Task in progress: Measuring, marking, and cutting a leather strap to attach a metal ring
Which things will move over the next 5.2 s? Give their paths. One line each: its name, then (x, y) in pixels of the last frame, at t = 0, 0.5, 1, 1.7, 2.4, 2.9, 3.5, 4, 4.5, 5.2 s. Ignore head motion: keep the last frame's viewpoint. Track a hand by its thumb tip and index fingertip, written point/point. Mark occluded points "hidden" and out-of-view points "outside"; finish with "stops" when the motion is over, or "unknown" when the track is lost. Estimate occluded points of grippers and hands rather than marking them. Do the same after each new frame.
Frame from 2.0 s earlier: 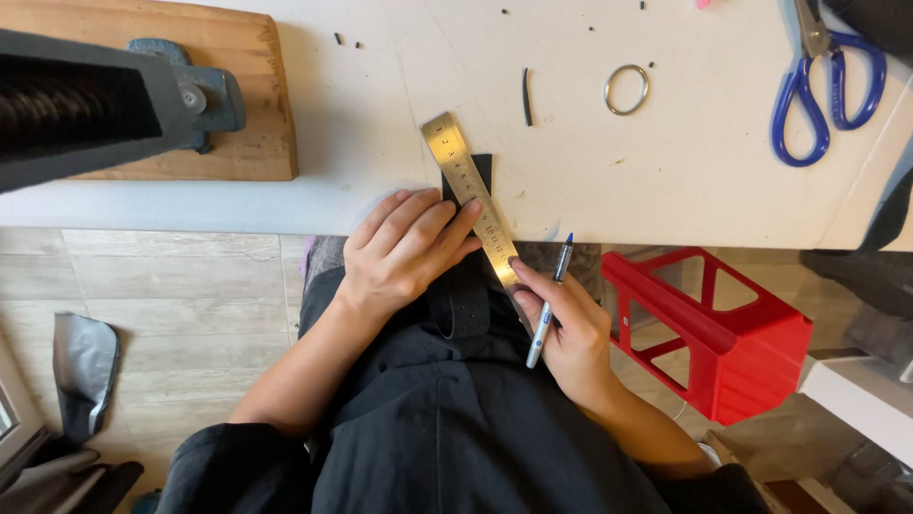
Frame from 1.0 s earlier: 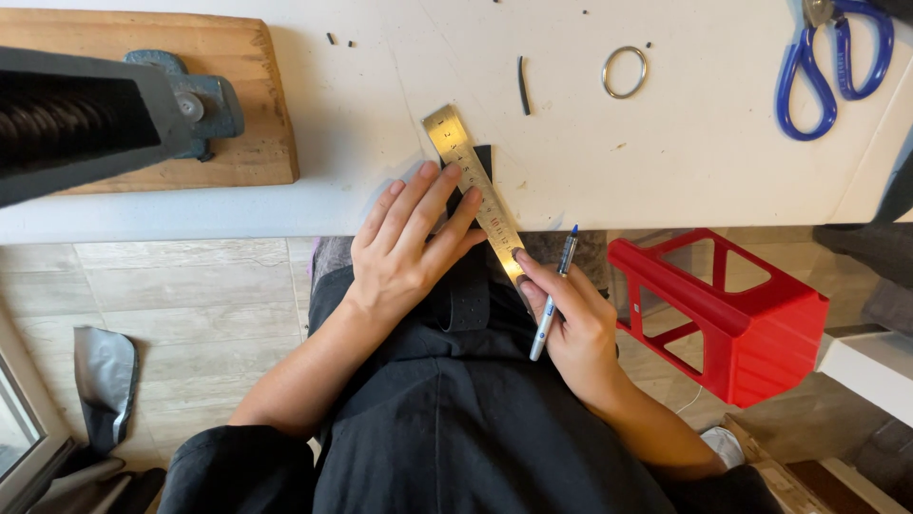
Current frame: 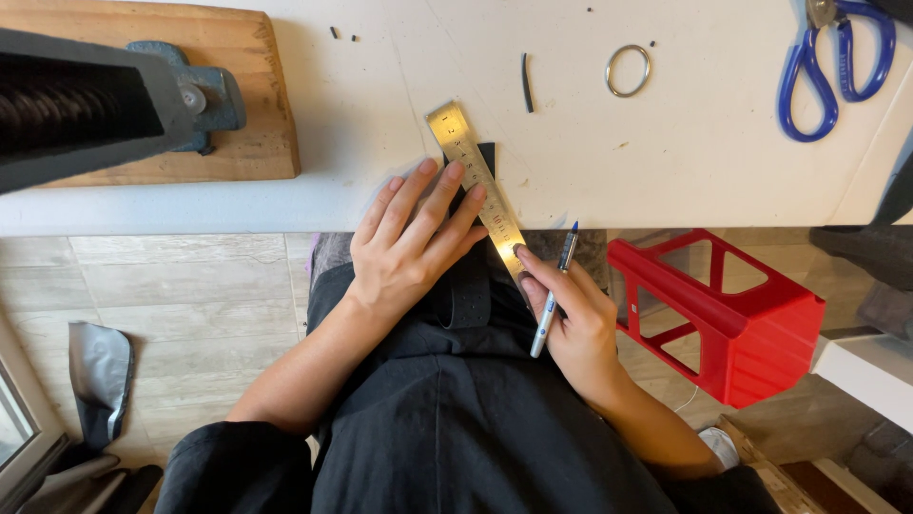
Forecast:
steel ruler: (512, 254) (511, 254) (519, 265) (516, 267) (518, 271) (519, 271) (514, 263) (701, 219) (712, 232) (601, 223)
silver and blue pen: (555, 288) (553, 289) (561, 216) (549, 204) (561, 228) (548, 198) (586, 270) (744, 289) (772, 289) (663, 236)
black leather strap: (469, 231) (469, 232) (469, 246) (466, 255) (466, 258) (466, 259) (468, 262) (477, 218) (486, 224) (395, 213)
left hand: (486, 220)/(486, 188) (484, 220)/(487, 190) (482, 220)/(486, 186) (481, 221)/(487, 186) (478, 218)/(486, 183) (477, 219)/(484, 184) (476, 219)/(481, 189) (479, 219)/(457, 231) (470, 238)/(487, 216) (447, 242)/(457, 220)
right hand: (525, 274)/(516, 247) (524, 275)/(515, 248) (537, 208)/(516, 177) (511, 178)/(522, 170) (518, 198)/(529, 196) (509, 172)/(519, 170) (542, 257)/(549, 245) (687, 271)/(722, 276) (722, 268)/(747, 264) (599, 231)/(612, 206)

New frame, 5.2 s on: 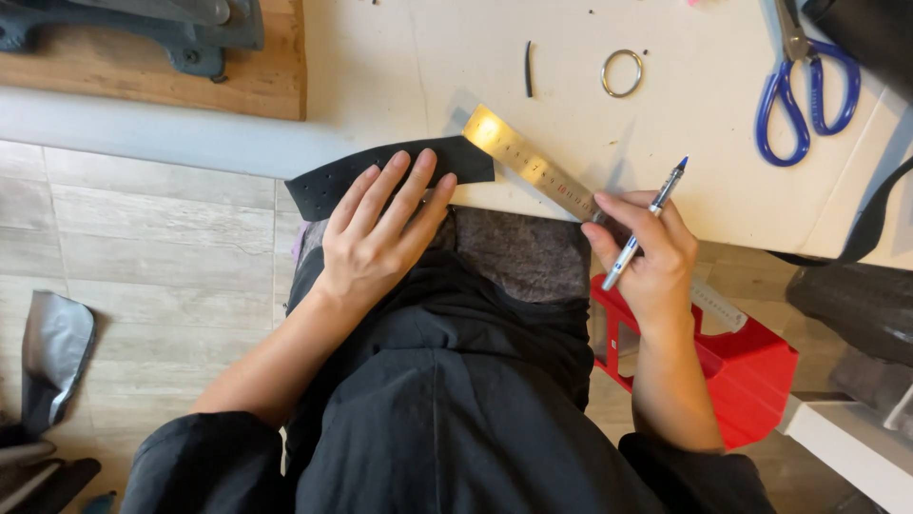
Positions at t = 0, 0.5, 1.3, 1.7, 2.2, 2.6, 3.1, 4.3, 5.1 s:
steel ruler: (588, 208) (566, 216) (552, 221) (550, 220) (554, 216) (552, 216) (575, 230) (600, 233) (602, 231)
silver and blue pen: (645, 224) (626, 231) (608, 241) (608, 241) (614, 235) (608, 238) (649, 256) (672, 262) (672, 260)
left hand: (439, 201)/(451, 181) (431, 189)/(444, 192) (446, 189)/(448, 189) (446, 188)/(446, 196) (444, 186)/(446, 196) (443, 186)/(450, 194) (443, 190)/(448, 193) (454, 195)/(445, 166) (457, 189)/(453, 160)
right hand: (585, 216)/(600, 192) (574, 229)/(580, 207) (560, 239)/(558, 216) (568, 241)/(562, 217) (575, 236)/(565, 212) (572, 235)/(562, 211) (578, 248)/(617, 218) (616, 251)/(628, 235) (617, 248)/(630, 232)

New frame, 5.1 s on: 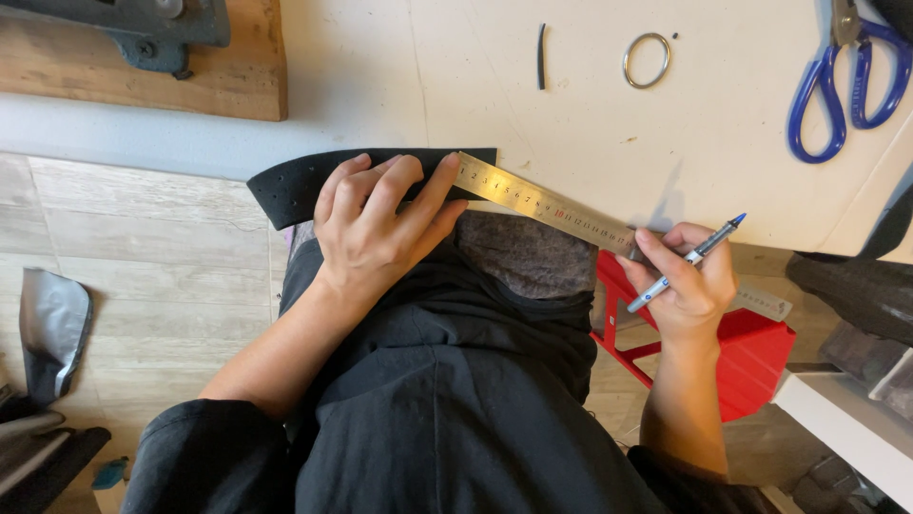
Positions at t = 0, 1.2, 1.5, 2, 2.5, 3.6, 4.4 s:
steel ruler: (613, 237) (583, 207) (626, 226) (630, 226) (556, 201) (711, 228) (664, 138)
silver and blue pen: (686, 264) (662, 235) (553, 178) (541, 191) (614, 223) (598, 51) (558, 25)
black leather strap: (375, 161) (372, 165) (369, 166) (367, 163) (367, 160) (482, 246) (517, 260)
left hand: (457, 193)/(452, 162) (482, 199)/(448, 161) (470, 194)/(446, 162) (472, 182)/(446, 159) (473, 187)/(445, 157) (508, 259)/(529, 287) (519, 260)/(551, 273)
right hand: (627, 249)/(642, 233) (668, 221)/(630, 179) (503, 164)/(504, 148) (495, 170)/(507, 165) (578, 181)/(562, 144) (621, 26)/outside (789, 127)/(844, 98)

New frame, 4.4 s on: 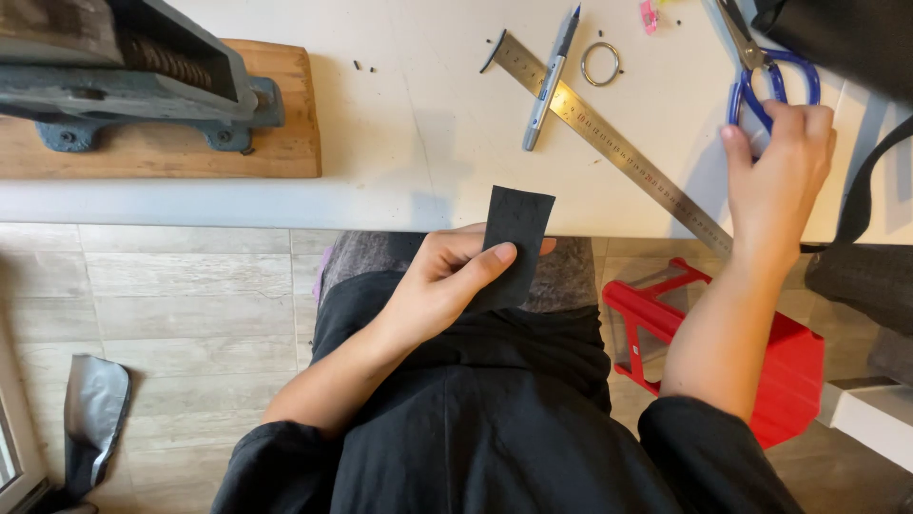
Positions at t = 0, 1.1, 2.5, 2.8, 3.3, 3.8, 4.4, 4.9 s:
steel ruler: (616, 148) (616, 148) (569, 199) (560, 194) (558, 187) stops
black leather strap: (511, 250) (494, 240) (382, 201) (386, 201) stops
left hand: (512, 248)/(541, 259) (501, 249)/(497, 256) (419, 218)/(436, 216) (426, 216)/(439, 221) (434, 213)/(445, 218) (440, 213)/(449, 215) (445, 212)/(451, 210) (454, 218)/(455, 208)
right hand: (730, 130)/(766, 100) (660, 153)/(651, 138) (534, 211)/(527, 179) (536, 209)/(522, 183) (529, 205)/(512, 183) (525, 202)/(520, 172) stops

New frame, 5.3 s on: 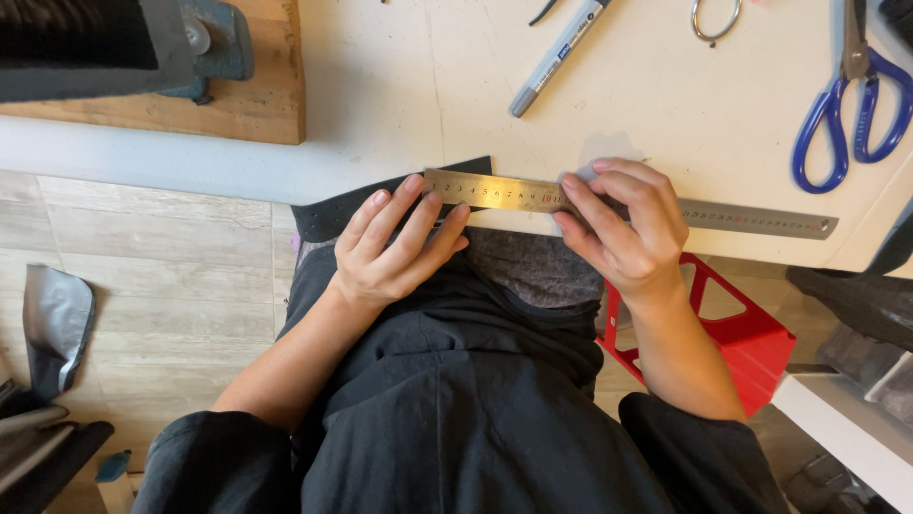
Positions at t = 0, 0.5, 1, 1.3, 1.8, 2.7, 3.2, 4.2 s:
steel ruler: (608, 203) (611, 201) (611, 202) (618, 203) (626, 207) (658, 212) (601, 203) (716, 159)
silver and blue pen: (562, 50) (562, 50) (562, 50) (562, 50) (606, 89) (559, 190) (602, 200) (773, 188)
black leather strap: (392, 186) (394, 187) (393, 187) (393, 188) (389, 188) (387, 188) (388, 188) (465, 268)
left hand: (462, 224)/(467, 212) (461, 234)/(465, 213) (464, 238)/(467, 212) (469, 234)/(469, 213) (470, 239)/(466, 212) (468, 220)/(469, 208) (453, 227)/(465, 213) (467, 266)/(481, 248)
right hand: (558, 211)/(565, 178) (560, 206)/(562, 174) (560, 207)/(561, 175) (562, 210)/(566, 175) (597, 53)/(603, 47) (507, 165)/(507, 169) (559, 190)/(540, 170) (826, 73)/outside

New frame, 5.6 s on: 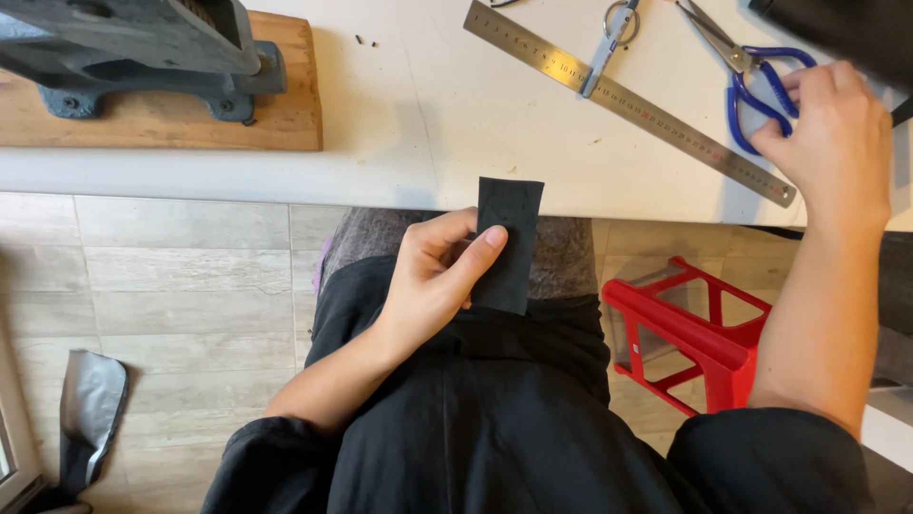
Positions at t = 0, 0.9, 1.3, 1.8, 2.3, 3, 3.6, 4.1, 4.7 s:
black leather strap: (506, 246) (515, 227) (522, 231) stops
blue-handled scissors: (746, 67) (620, 230) (556, 269) (554, 269) (556, 267) (556, 274) (554, 271) (554, 267) (549, 262)
left hand: (500, 231)/(505, 255) (507, 213)/(479, 246) (516, 211)/(481, 252) (516, 211)/(482, 253) (520, 216)/(490, 252) (523, 214)/(494, 249) (522, 211)/(494, 248) (521, 209)/(494, 246) (523, 212)/(487, 244)
right hand: (776, 127)/(792, 87) (639, 274)/(584, 262) (566, 326)/(526, 259) (549, 327)/(531, 272) (566, 317)/(530, 275) (550, 308)/(547, 293) (548, 305)/(545, 298) (543, 283)/(549, 297) (543, 305)/(539, 283)

